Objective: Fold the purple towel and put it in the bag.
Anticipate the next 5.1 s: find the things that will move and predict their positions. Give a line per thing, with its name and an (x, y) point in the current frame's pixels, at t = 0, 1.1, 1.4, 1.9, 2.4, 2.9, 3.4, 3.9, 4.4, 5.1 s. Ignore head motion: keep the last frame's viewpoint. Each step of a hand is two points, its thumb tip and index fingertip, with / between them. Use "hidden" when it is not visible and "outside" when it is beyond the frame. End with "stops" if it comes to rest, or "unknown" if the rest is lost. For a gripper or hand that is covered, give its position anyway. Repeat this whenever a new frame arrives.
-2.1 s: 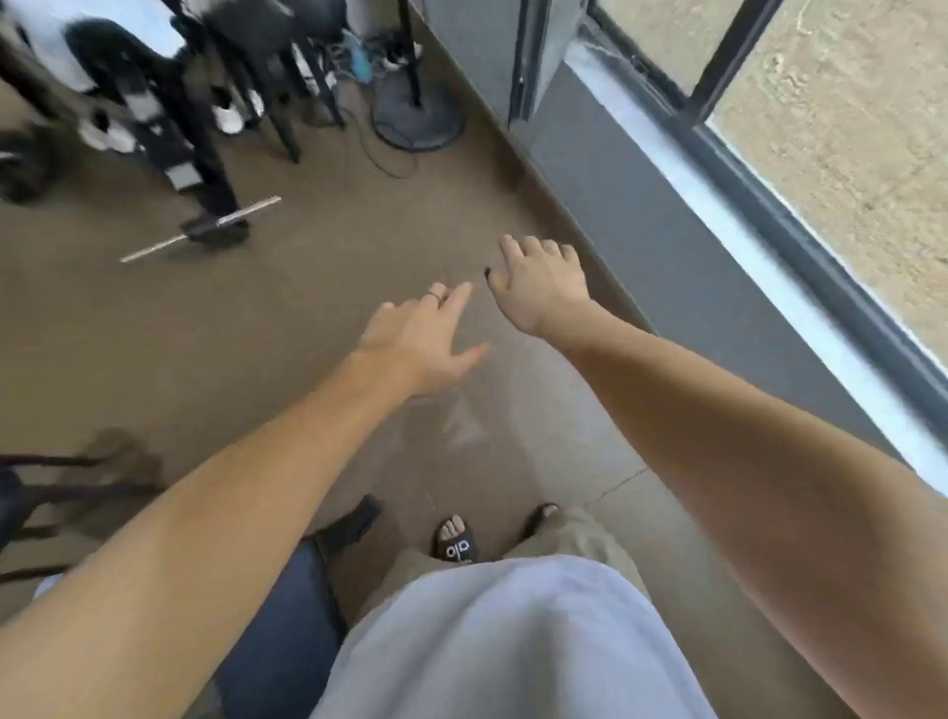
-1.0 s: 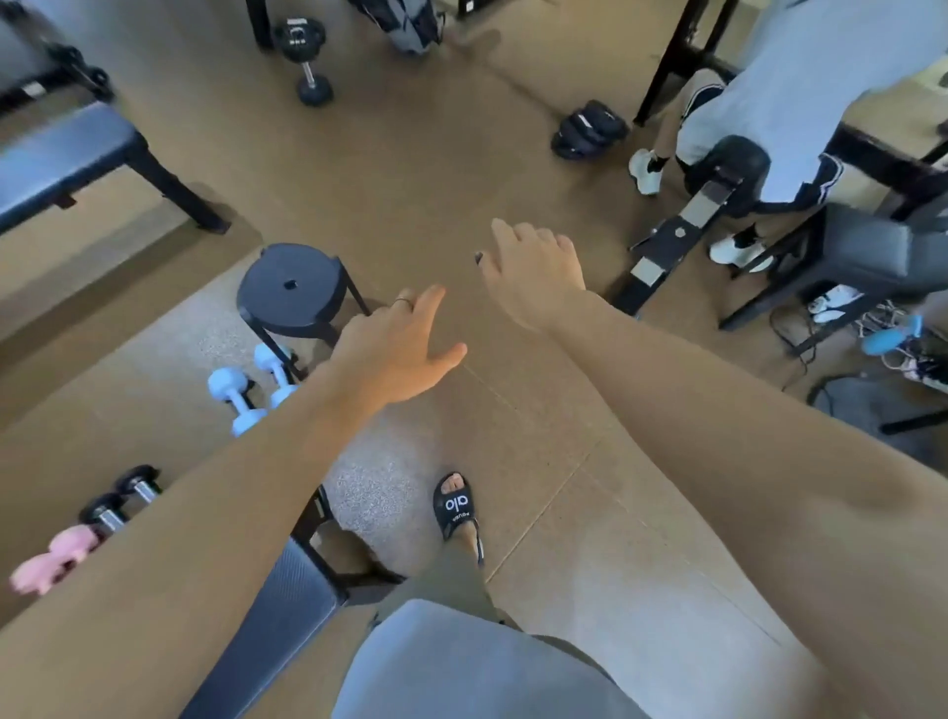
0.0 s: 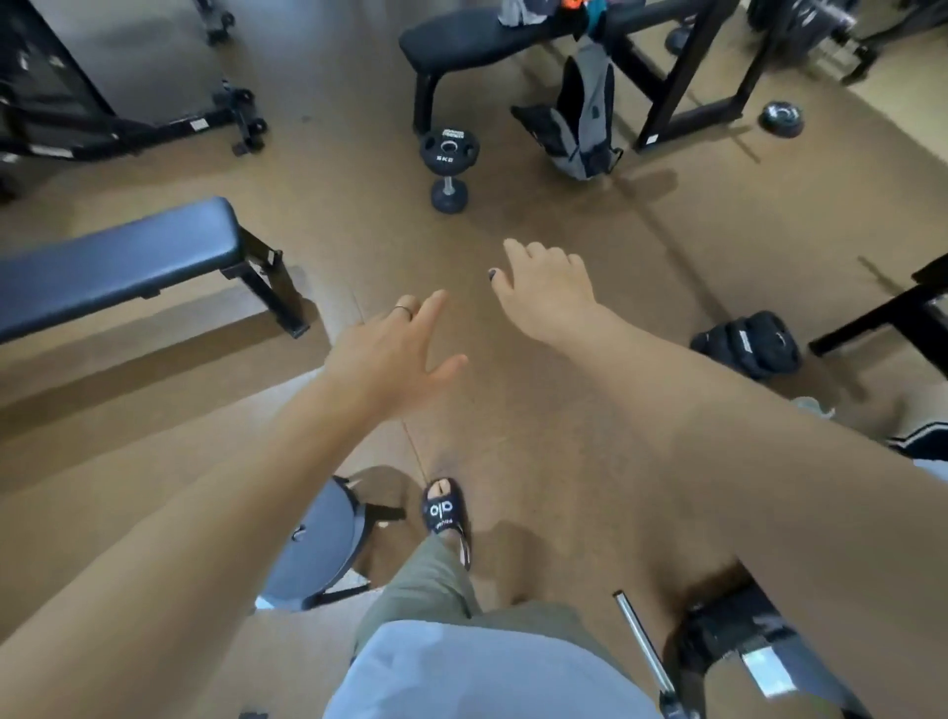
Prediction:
purple towel: (542, 4) (542, 4) (542, 4) (542, 4) outside outside (461, 0) (451, 27) (450, 42) (446, 43)
left hand: (468, 348)/(446, 278) outside outside outside outside outside outside outside (430, 9)/(426, 10) (423, 9)/(421, 2)
right hand: (498, 268)/(512, 247) outside outside outside outside outside outside outside (466, 18)/(464, 7) (449, 18)/(449, 19)

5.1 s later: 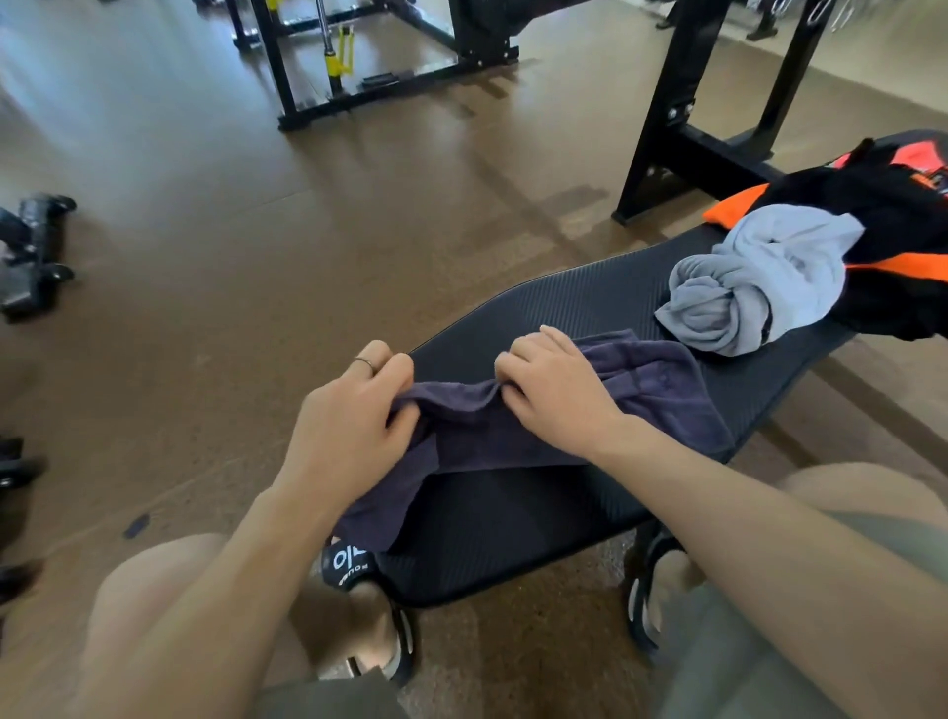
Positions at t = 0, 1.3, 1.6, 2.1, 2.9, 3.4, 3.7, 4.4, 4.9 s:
purple towel: (496, 422) (519, 435) (523, 432) (530, 395) (555, 372) (533, 362) (541, 348) (476, 448) (493, 427)
left hand: (406, 401)/(393, 399) (540, 315)/(497, 345) (518, 329)/(500, 317) (460, 352)/(449, 372) (454, 370)/(441, 382) (418, 335)/(402, 344) (399, 318)/(378, 330) (508, 276)/(492, 279) (472, 304)/(465, 295)
right hand: (510, 382)/(510, 384) (552, 234)/(543, 251) (563, 193)/(562, 214) (690, 180)/(672, 158) (709, 190)/(704, 195) (708, 235)/(721, 242) (760, 188)/(751, 177) (510, 340)/(481, 294) (562, 334)/(501, 296)

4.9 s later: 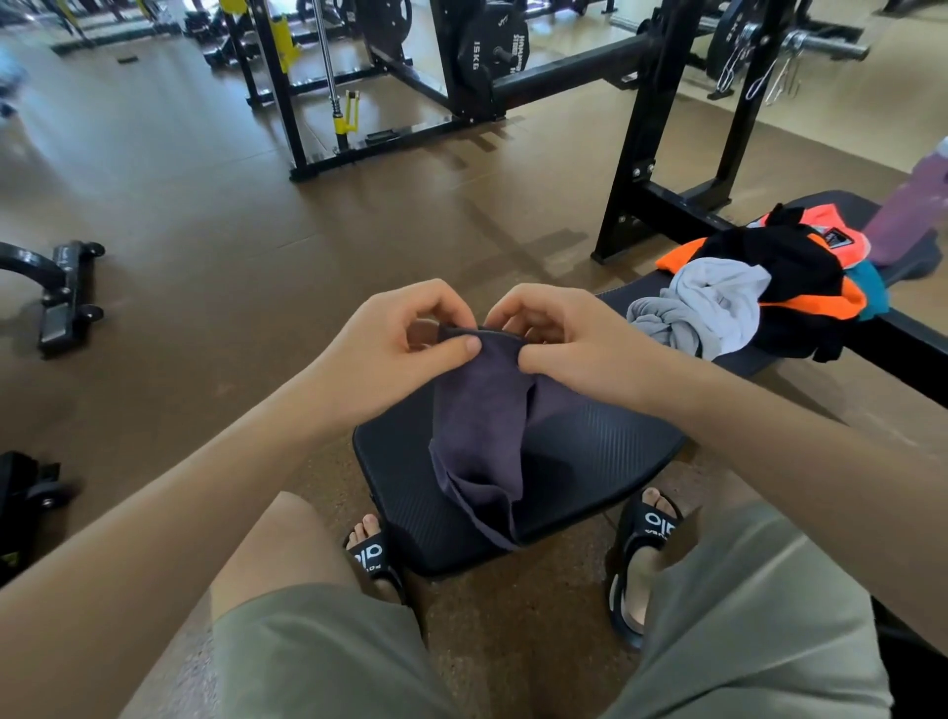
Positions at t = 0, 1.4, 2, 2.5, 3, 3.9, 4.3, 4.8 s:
purple towel: (486, 422) (508, 422) (507, 412) (533, 366) (506, 339) (498, 335) (492, 335) (501, 366)
left hand: (472, 342)/(467, 337) (490, 344)/(472, 331) (486, 370)/(487, 364) (425, 395)/(409, 411) (359, 333)/(372, 325) (357, 287)/(362, 271) (363, 286)/(368, 276) (409, 453)/(416, 443)
right hand: (525, 359)/(489, 337) (513, 310)/(508, 316) (524, 281)/(512, 289) (605, 223)/(593, 232) (658, 216)/(650, 222) (665, 233)/(657, 230) (624, 236)/(622, 231) (626, 373)/(632, 359)

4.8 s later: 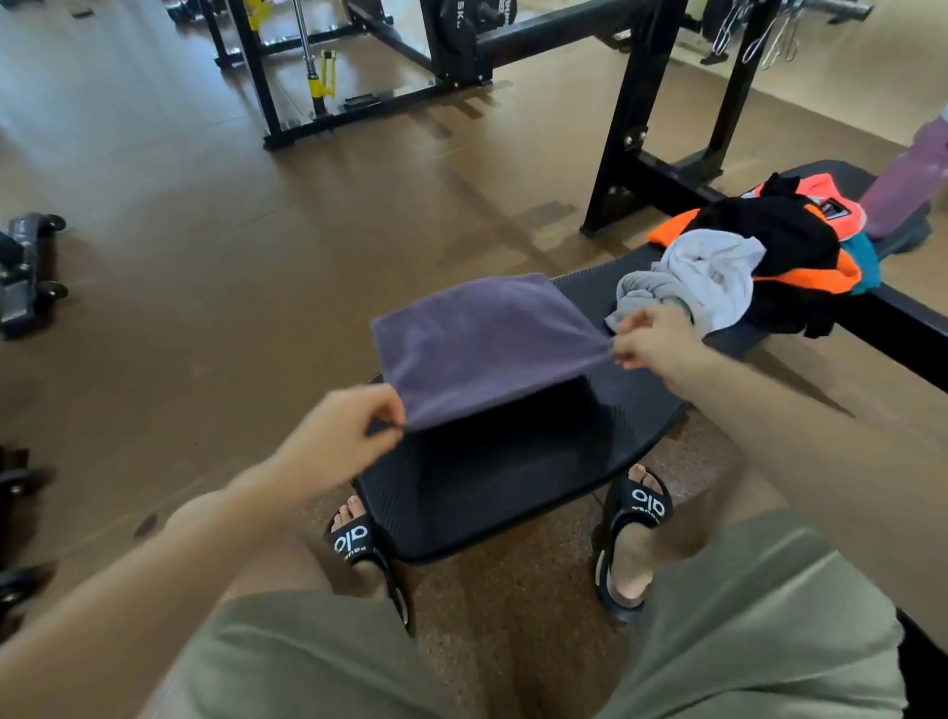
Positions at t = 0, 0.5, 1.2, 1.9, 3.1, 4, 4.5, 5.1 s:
purple towel: (486, 345) (505, 402) (509, 397) (508, 400) (560, 380) (564, 383) (547, 370) (551, 370)
left hand: (389, 439)/(396, 428) (459, 535)/(460, 531) (404, 414)/(399, 385) (382, 359)/(381, 349) (524, 286)/(528, 292) (537, 291)/(528, 286) (561, 398)/(554, 367) (567, 498)/(585, 468)
right hand: (617, 351)/(623, 337) (651, 423)/(631, 416) (461, 558)/(453, 520) (461, 552)/(441, 529) (655, 414)/(654, 422) (654, 424)/(668, 412) (601, 427)/(599, 394) (648, 485)/(605, 418)

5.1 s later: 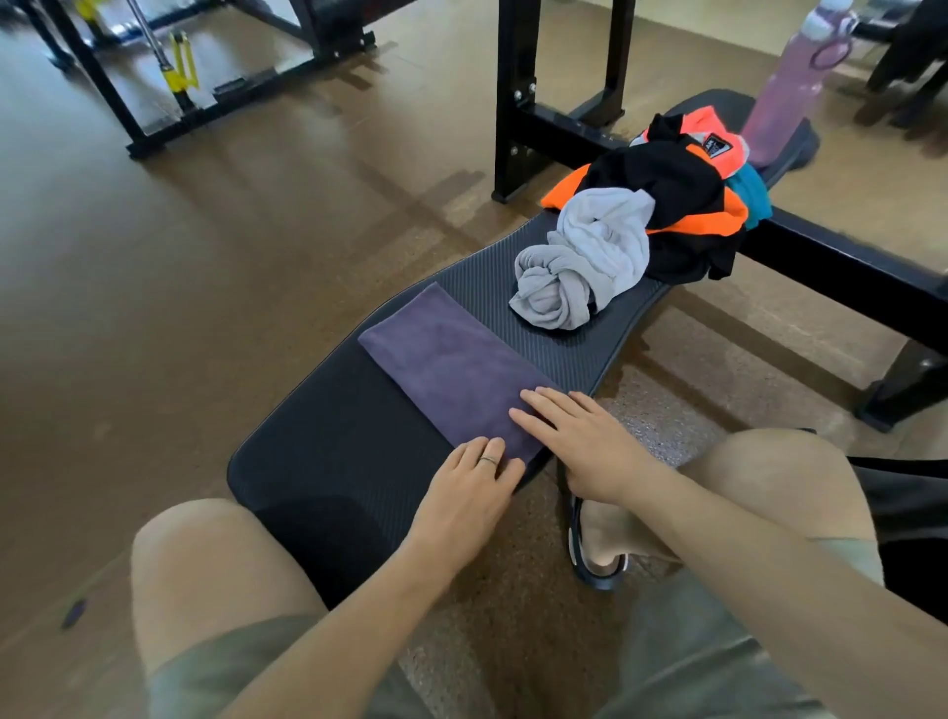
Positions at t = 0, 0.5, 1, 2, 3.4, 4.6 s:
purple towel: (456, 374) (473, 386) (464, 371) (459, 369) (466, 389) (463, 379)
left hand: (493, 506)/(507, 471) (489, 523)/(480, 480) (470, 443)/(466, 443) (440, 411)/(433, 420) (426, 416)/(420, 400) (420, 377)/(419, 365)
right hand: (573, 472)/(520, 412) (567, 454)/(536, 441) (539, 396)/(533, 394) (512, 361)/(535, 371) (520, 378)/(526, 370) (499, 355)/(504, 350)

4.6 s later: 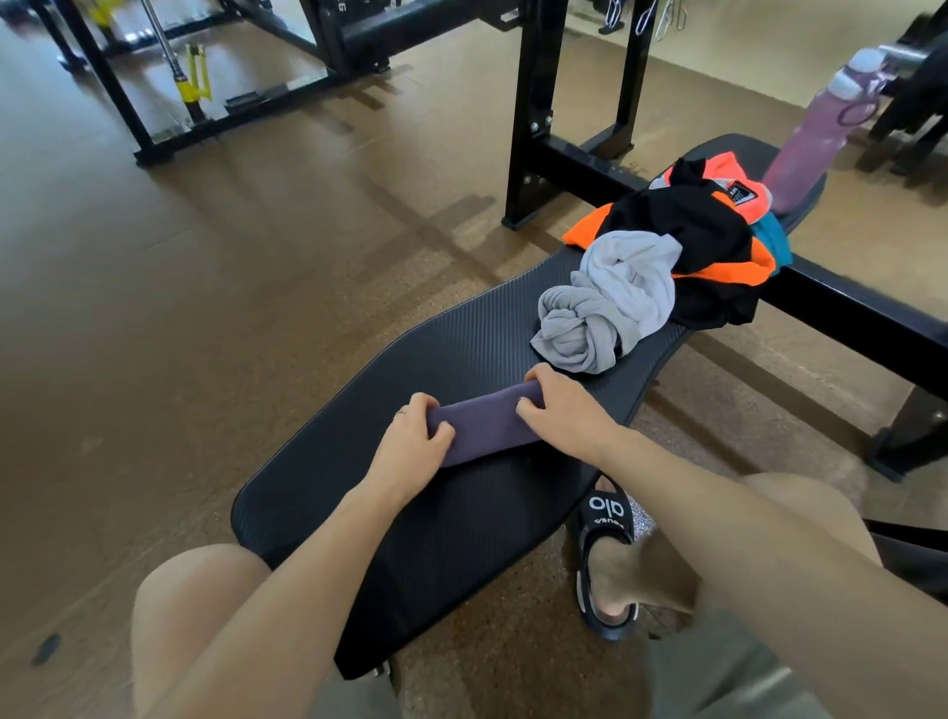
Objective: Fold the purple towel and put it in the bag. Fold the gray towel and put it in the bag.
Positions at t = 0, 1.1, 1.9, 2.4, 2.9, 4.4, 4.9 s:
purple towel: (486, 422) (627, 488) outside (864, 660) hidden hidden hidden
gray towel: (579, 328) (579, 328) (579, 328) (579, 328) (579, 328) (672, 444) (693, 380)
gray and black backpack: (911, 563) (911, 563) (911, 563) (926, 627) (943, 642) outside outside
left hand: (441, 419)/(439, 406) (596, 458)/(603, 445) outside outside (927, 580)/outside (623, 358)/(620, 357) (600, 314)/(601, 314)
right hand: (524, 400)/(529, 394) (646, 500)/(605, 409) outside (908, 710)/(907, 670) (886, 645)/(877, 631) (681, 329)/(687, 342) (931, 300)/(906, 317)

